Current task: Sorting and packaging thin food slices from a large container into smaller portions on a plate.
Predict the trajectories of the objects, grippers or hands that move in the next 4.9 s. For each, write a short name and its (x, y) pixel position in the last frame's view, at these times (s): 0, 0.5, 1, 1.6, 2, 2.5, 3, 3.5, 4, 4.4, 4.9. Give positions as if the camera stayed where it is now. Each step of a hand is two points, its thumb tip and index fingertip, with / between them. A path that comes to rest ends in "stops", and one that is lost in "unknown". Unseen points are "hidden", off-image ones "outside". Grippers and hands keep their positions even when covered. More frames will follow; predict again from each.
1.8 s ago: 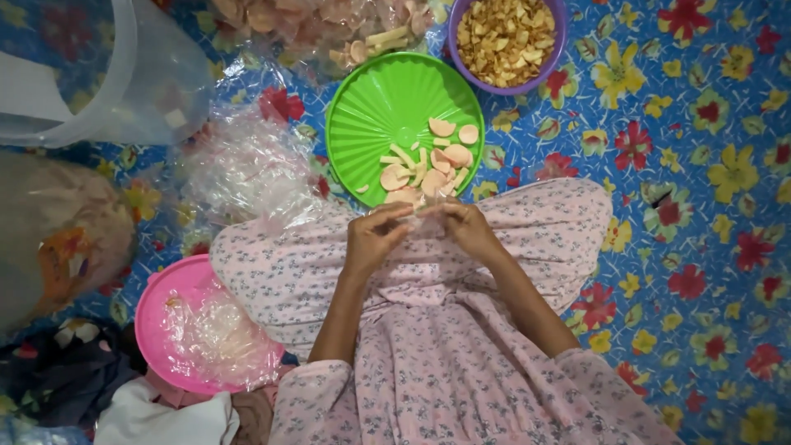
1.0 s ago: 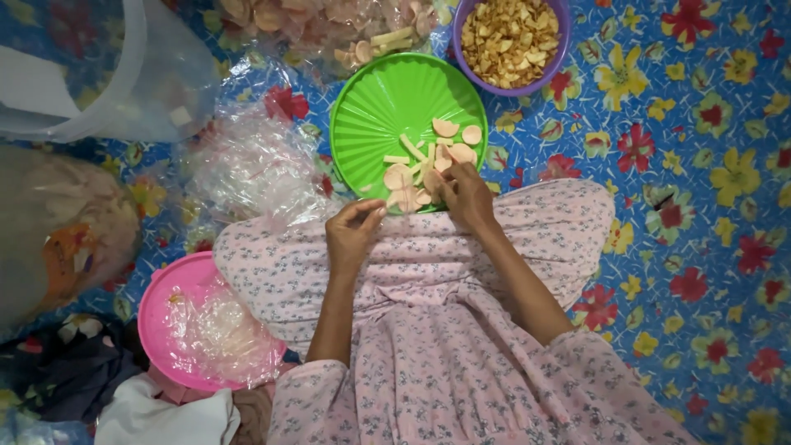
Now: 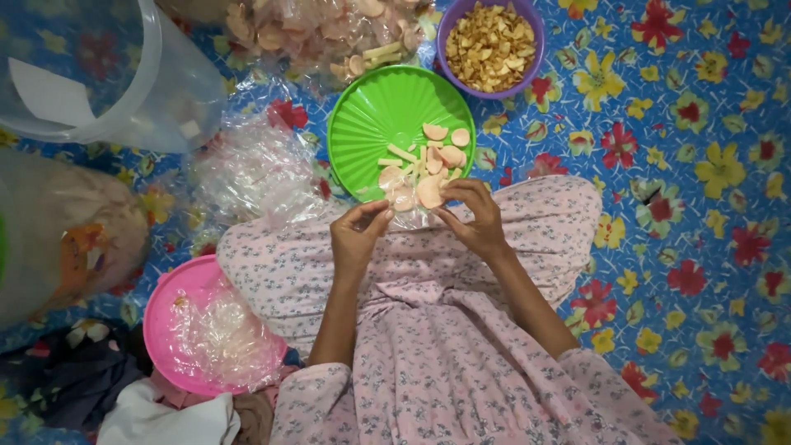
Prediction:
round pale pink food slice: (429, 192) (428, 193) (417, 193) (406, 192) (405, 195) (406, 201) (415, 210) (415, 210) (412, 200) (410, 202) (408, 205)
left hand: (395, 214)/(387, 202) (394, 213)/(386, 200) (402, 207)/(390, 198) (404, 207)/(386, 178) (408, 215)/(382, 169) (409, 226)/(394, 182) (410, 225)/(382, 177) (401, 219)/(359, 178) (393, 209)/(345, 173) (392, 213)/(354, 176) (391, 218)/(354, 180)
right hand: (434, 207)/(440, 193) (434, 208)/(444, 192) (424, 207)/(429, 194) (416, 207)/(419, 191) (418, 200)/(422, 189) (421, 200)/(423, 194) (436, 198)/(437, 199) (422, 208)/(436, 188) (437, 198)/(448, 179) (429, 210)/(426, 198) (415, 223)/(417, 203)

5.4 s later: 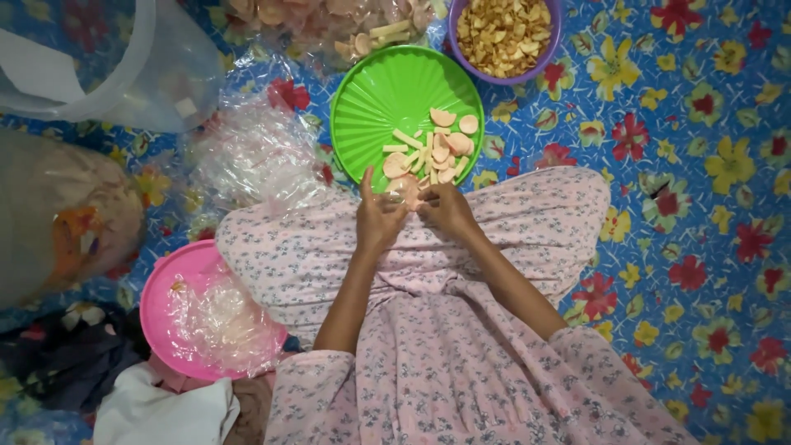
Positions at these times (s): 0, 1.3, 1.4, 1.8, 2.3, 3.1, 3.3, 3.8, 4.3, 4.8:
small clear plastic bag: (404, 195) (410, 192) (409, 192) (407, 195) (409, 194) (409, 191) (412, 195) (408, 195) (395, 185) (391, 182)
round pale pink food slice: (407, 193) (412, 187) (411, 187) (407, 198) (405, 192) (418, 193) (414, 195) (399, 191) (385, 181) (383, 180)
left hand: (409, 210)/(368, 166) (401, 187)/(396, 178) (399, 187)/(395, 179) (400, 188)/(398, 179) (409, 206)/(401, 183) (397, 209)/(381, 185) (398, 200)/(388, 188) (397, 196)/(387, 184) (377, 183)/(372, 175) (380, 184)/(370, 175)
right hand: (415, 211)/(416, 199) (423, 196)/(426, 176) (423, 194)/(424, 178) (423, 197)/(418, 188) (425, 190)/(426, 186) (431, 195)/(440, 189) (431, 197)/(438, 191) (432, 189)/(425, 184) (440, 162)/(439, 155) (453, 140)/(458, 135)

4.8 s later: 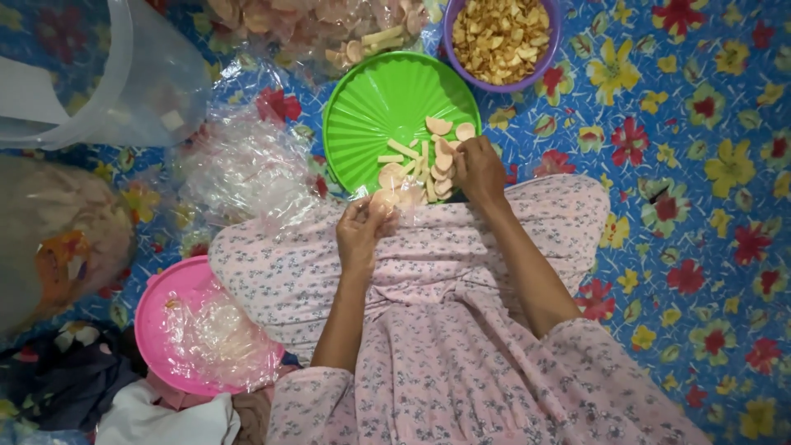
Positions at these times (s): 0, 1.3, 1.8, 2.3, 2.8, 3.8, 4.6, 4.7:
small clear plastic bag: (393, 205) (401, 210) (404, 209) (405, 205) (414, 212) (424, 229) (430, 223) (436, 217)
round pale pink food slice: (384, 203) (397, 212) (400, 210) (401, 203) (403, 210) hidden hidden hidden
round pale pink food slice: (456, 150) (437, 208) (424, 210) (424, 203) (425, 203) (425, 229) (429, 227) (437, 219)
left hand: (381, 208)/(371, 198) (403, 221)/(382, 202) (417, 227)/(391, 200) (415, 222)/(392, 201) (397, 228)/(378, 198) (423, 229)/(419, 215) (422, 220)/(415, 221) (424, 215)/(422, 210)
right hand: (455, 157)/(460, 152) (451, 204)/(456, 196) (438, 209)/(441, 203) (441, 201)/(443, 198) (448, 196)/(448, 195) (432, 229)/(432, 223) (444, 222)/(454, 223) (455, 217)/(456, 209)

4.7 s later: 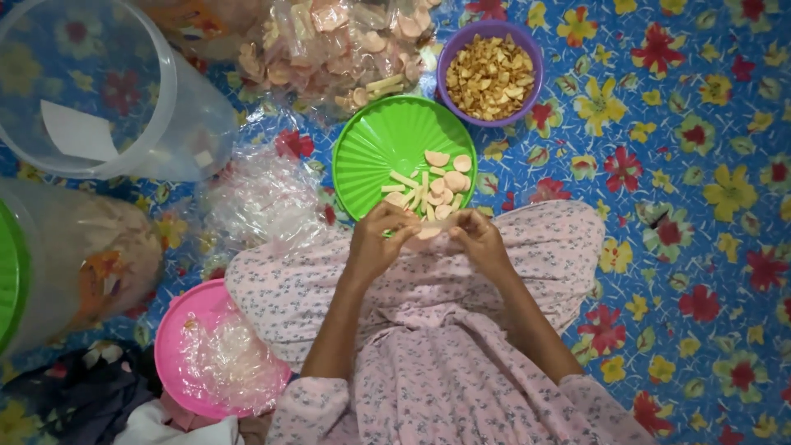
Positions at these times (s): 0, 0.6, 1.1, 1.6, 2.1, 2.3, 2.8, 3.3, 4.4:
small clear plastic bag: hidden hidden hidden hidden hidden (288, 236) (380, 229) (416, 211) (432, 210)
left hand: (416, 229)/(414, 224) (353, 34)/(328, 18) (317, 161)/(314, 159) (290, 229)/(267, 210) (297, 242)/(291, 229) (289, 241)/(291, 229) (361, 241)/(346, 209) (390, 234)/(388, 218) (292, 257)/(281, 241)
right hand: (446, 231)/(447, 225) (462, 231)/(461, 224) (459, 230)/(461, 219) (454, 230)/(456, 220) (457, 230)/(458, 220) (458, 230)/(459, 220) (428, 218)/(412, 220) (438, 209)/(436, 207) (457, 207)/(447, 207)

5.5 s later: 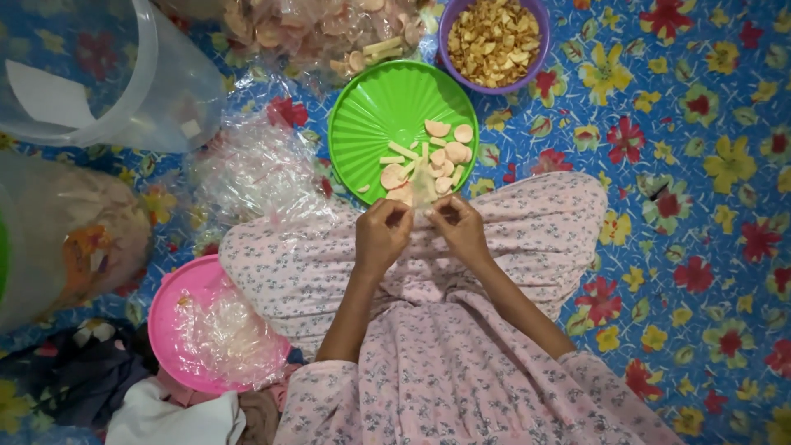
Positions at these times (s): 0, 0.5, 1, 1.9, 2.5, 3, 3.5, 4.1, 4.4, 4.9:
small clear plastic bag: (421, 193) (414, 190) (420, 188) (420, 215) (411, 220) (375, 208) (369, 196) (367, 191) (365, 191) (371, 198)
left hand: (414, 214)/(410, 213) (424, 204)/(418, 194) (406, 196)/(385, 170) (413, 230)/(411, 212) (396, 231)/(392, 221) (372, 217)/(364, 208) (371, 209)/(364, 201) stops
right hand: (426, 214)/(432, 211) (439, 203)/(430, 202) (443, 199)/(441, 194) (433, 220)/(428, 213) (430, 220)/(423, 211) (412, 208)/(412, 185) (393, 195)/(392, 184) (420, 164)/(419, 154) (413, 160)/(413, 148) (425, 172)/(427, 155)

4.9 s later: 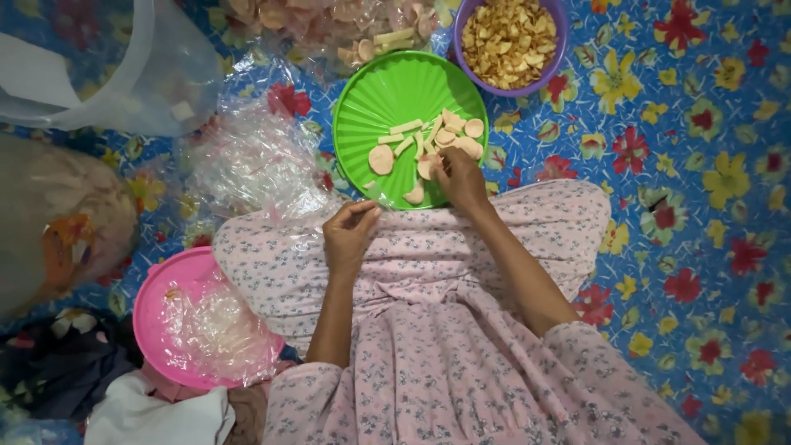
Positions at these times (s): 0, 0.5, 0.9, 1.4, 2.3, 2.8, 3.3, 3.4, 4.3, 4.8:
small clear plastic bag: (382, 201) (372, 196) (371, 192) (411, 210) (419, 219) (416, 208) (415, 205) (416, 205) (420, 235) (422, 252)
round pale pink food slice: (382, 159) (379, 159) (396, 160) (436, 209) (433, 220) (425, 198) (425, 196) (426, 199) (425, 244) (429, 266)
left hand: (383, 214)/(376, 205) (374, 213)/(367, 204) (375, 208)/(367, 198) (405, 217)/(401, 205) (426, 229)/(419, 200) (421, 205)/(407, 181) (421, 201)/(407, 180) (419, 201)/(409, 186) (417, 229)/(417, 214) (421, 246)/(424, 234)
right hand: (434, 173)/(437, 156) (385, 168)/(397, 164) (404, 165)/(410, 160) (438, 198)/(435, 186) (433, 213)/(436, 197) (424, 211)/(435, 189) (422, 214)/(427, 199) (422, 213)/(426, 202) (427, 225)/(428, 221) (429, 228)/(429, 225)

